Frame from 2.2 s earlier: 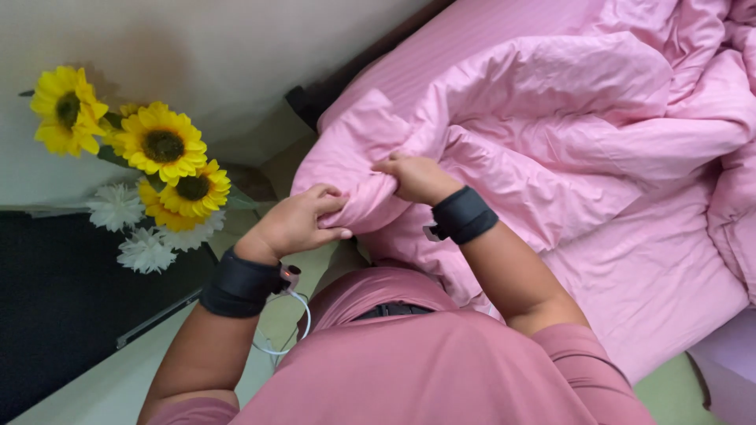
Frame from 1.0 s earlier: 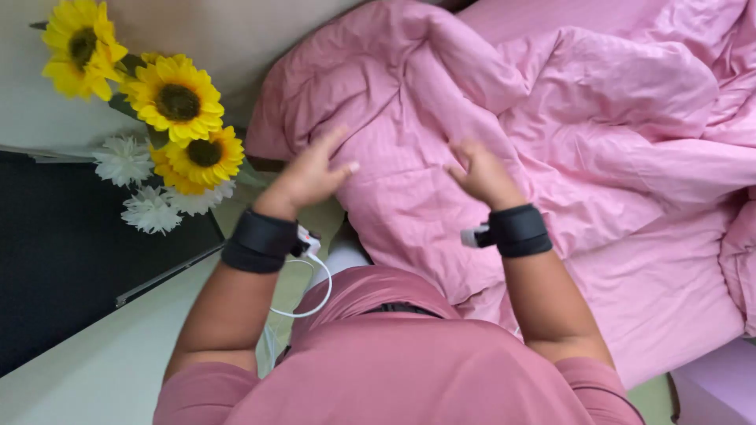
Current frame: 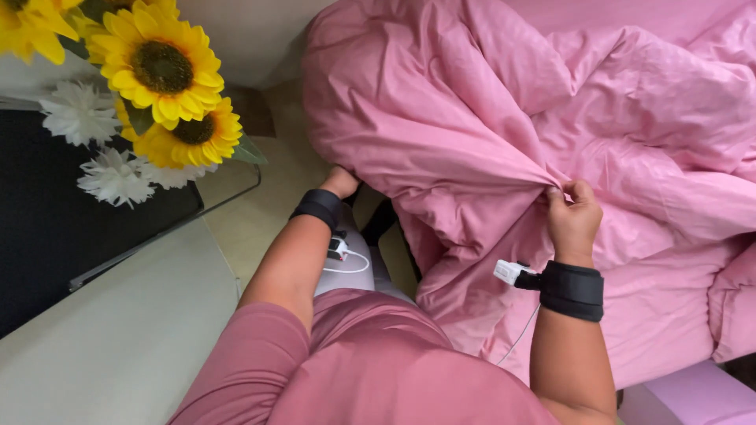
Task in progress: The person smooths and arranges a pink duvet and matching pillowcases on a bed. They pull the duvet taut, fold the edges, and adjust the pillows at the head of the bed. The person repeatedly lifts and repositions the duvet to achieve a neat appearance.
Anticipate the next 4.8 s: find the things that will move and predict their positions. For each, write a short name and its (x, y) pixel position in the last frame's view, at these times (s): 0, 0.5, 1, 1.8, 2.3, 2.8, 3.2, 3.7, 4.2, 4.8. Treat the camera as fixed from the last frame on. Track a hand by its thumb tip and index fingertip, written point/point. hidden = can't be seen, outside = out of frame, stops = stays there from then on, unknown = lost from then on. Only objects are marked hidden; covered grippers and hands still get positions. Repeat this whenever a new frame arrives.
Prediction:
pink duvet: (579, 136) (578, 141) (580, 154) (543, 188) (537, 195) (613, 168) (613, 168) (613, 168) (644, 149) (636, 176)
left hand: (368, 168)/(362, 151) (404, 161)/(417, 154) (300, 203)/(303, 205) (319, 233)/(313, 223) (335, 227)/(331, 217) (342, 214)/(336, 201) (399, 153)/(394, 133) (483, 60)/(482, 48) (491, 79)/(510, 74) (487, 101)/(484, 77)
right hand: (552, 186)/(553, 187) (496, 201)/(505, 189) (490, 205)/(518, 176) (405, 289)/(423, 301) (430, 284)/(425, 290) (418, 282)/(431, 290) (482, 254)/(486, 246) (554, 185)/(554, 179) (588, 97)/(587, 93) (506, 136)/(539, 117)

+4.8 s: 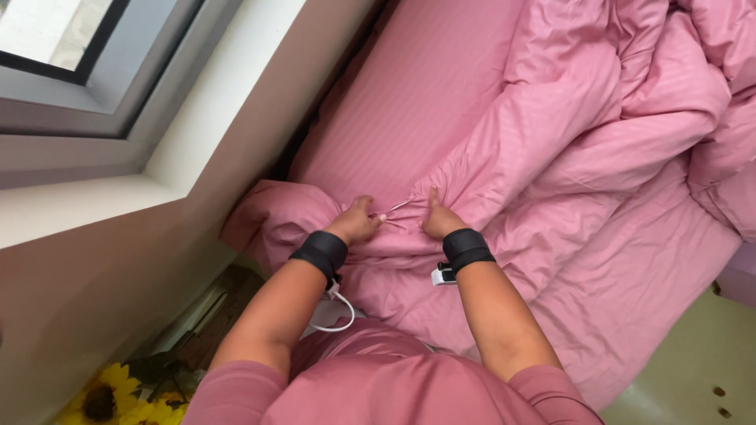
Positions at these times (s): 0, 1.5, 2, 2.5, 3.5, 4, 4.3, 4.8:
pink duvet: (549, 177) (568, 180) (553, 154) (546, 135) (524, 132) (529, 133) (527, 138) (500, 140)
left hand: (385, 217)/(371, 197) (420, 156)/(414, 151) (394, 83)/(398, 67) (380, 114)/(358, 47) (335, 211)/(306, 195) (304, 218)/(248, 193) (310, 243)/(283, 227) (318, 293)/(308, 289)
right hand: (421, 224)/(437, 186) (425, 241)/(403, 230) (463, 162)/(510, 148) (442, 128)/(464, 91) (417, 225)/(416, 213) (421, 252)/(422, 236) (433, 273)/(432, 259) (466, 304)/(471, 302)

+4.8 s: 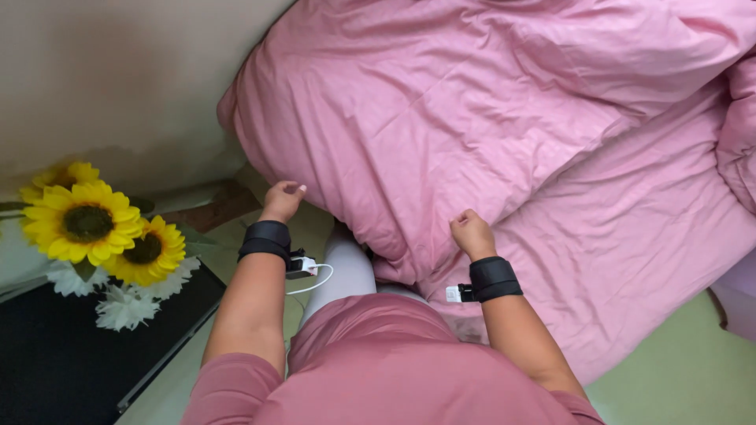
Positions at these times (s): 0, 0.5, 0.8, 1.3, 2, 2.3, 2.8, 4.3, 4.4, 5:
pink duvet: (520, 77) (496, 89) (501, 95) (552, 61) stops
left hand: (305, 188)/(296, 185) (331, 199)/(331, 195) (288, 191)/(281, 180) (326, 233)/(316, 214) outside/(363, 402) (377, 416)/(365, 392) outside (638, 414)/(619, 393) (664, 399)/(642, 380) outside/(752, 314)
right hand: (450, 220)/(457, 222) (428, 228)/(431, 221) (434, 232)/(439, 220) (424, 255)/(424, 242) (534, 358)/(526, 339) (525, 391)/(523, 373) outside outside outside outside

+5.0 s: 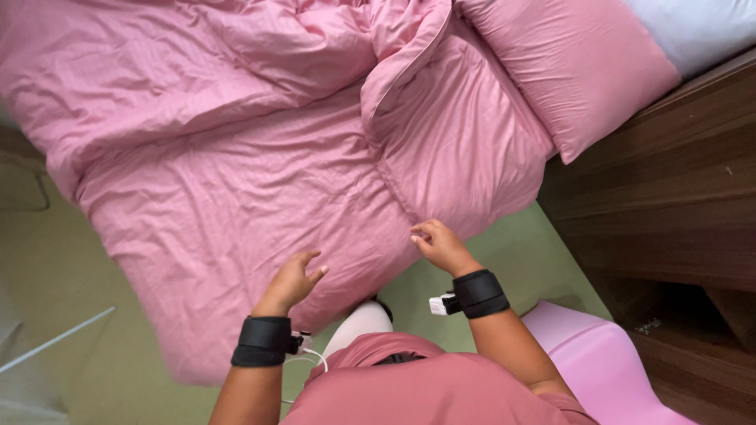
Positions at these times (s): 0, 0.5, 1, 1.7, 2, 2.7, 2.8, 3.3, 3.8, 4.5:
pink duvet: (289, 65) (289, 65) (289, 65) (266, 62) (266, 56) (274, 55) (271, 51) (273, 66) stops
left hand: (326, 268)/(317, 251) (375, 185)/(365, 166) (426, 132)/(409, 125) (433, 89)/(413, 82) (440, 81)/(419, 73) (453, 100)/(423, 79) (455, 106)/(445, 88) (465, 133)/(466, 132) (455, 94)/(430, 100) (423, 113)/(406, 105)
right hand: (414, 238)/(413, 230) (479, 176)/(478, 170) (521, 110)/(517, 108) (512, 92)/(507, 90) (502, 78)/(498, 76) (487, 91)/(482, 92) (482, 87)/(476, 84) (464, 87)/(474, 63) (468, 115)/(460, 107) (452, 130)/(430, 115)

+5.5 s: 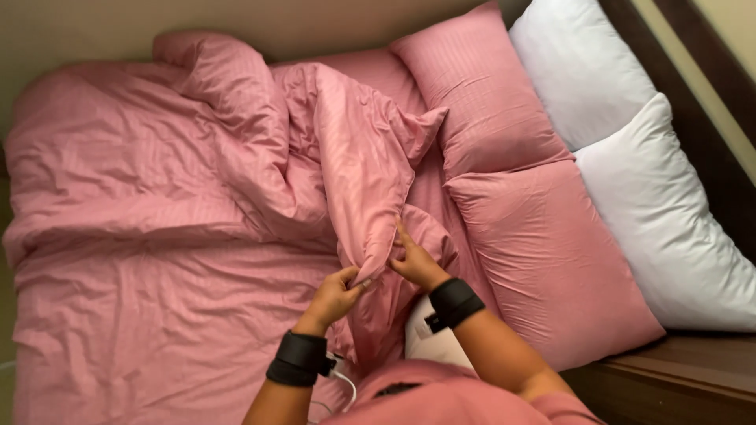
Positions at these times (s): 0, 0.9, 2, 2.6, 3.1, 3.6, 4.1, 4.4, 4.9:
pink duvet: (254, 183) (285, 172) (262, 174) (256, 176) (249, 179) (247, 171) (240, 179) (242, 175) (275, 159)
left hand: (369, 283)/(366, 280) (364, 243)/(353, 240) (374, 274)/(363, 268) (344, 266)/(334, 250) (379, 309)/(381, 300) (320, 237)/(314, 231) (349, 276)/(347, 260) (372, 265)/(371, 245) (336, 229)/(302, 213)
right hand: (390, 260)/(401, 215) (393, 267)/(370, 249) (383, 230)/(384, 201) (378, 277)/(359, 271) (400, 221)/(400, 232) (372, 258)/(348, 247) (363, 260)/(361, 237) (376, 255)/(367, 257) (419, 134)/(406, 123)

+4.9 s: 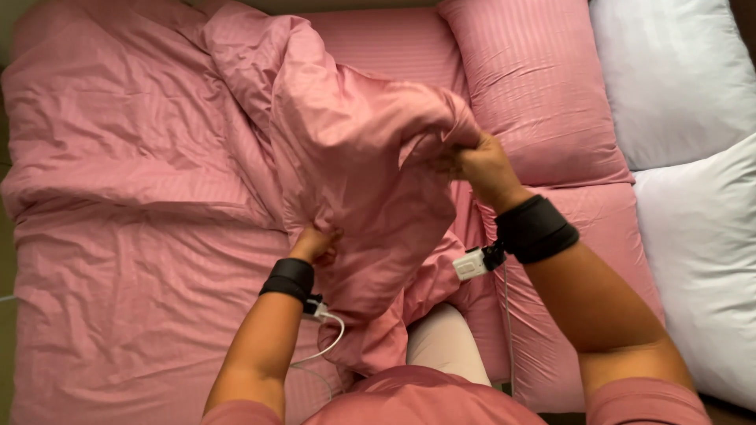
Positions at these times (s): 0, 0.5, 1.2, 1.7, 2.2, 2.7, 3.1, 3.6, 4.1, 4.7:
pink duvet: (278, 153) (314, 119) (311, 154) (322, 147) (316, 154) (300, 174) (298, 171) (296, 166) (299, 160) (314, 119)
left hand: (341, 231)/(307, 205) (406, 93)/(391, 52) (381, 231)/(372, 228) (406, 167)/(389, 159) (358, 249)/(334, 236) (358, 253)/(346, 248) (345, 252)/(335, 243) (315, 187)/(306, 181) (313, 195)/(298, 183) (279, 80)/(268, 78)
right hand: (452, 154)/(438, 138) (460, 54)/(453, 10) (420, 228)/(425, 226) (434, 144)/(441, 130) (405, 218)/(404, 192) (382, 277)/(378, 249) (378, 278)/(376, 250) (372, 257)/(376, 241) (379, 166)/(418, 138) (437, 89)/(447, 71)

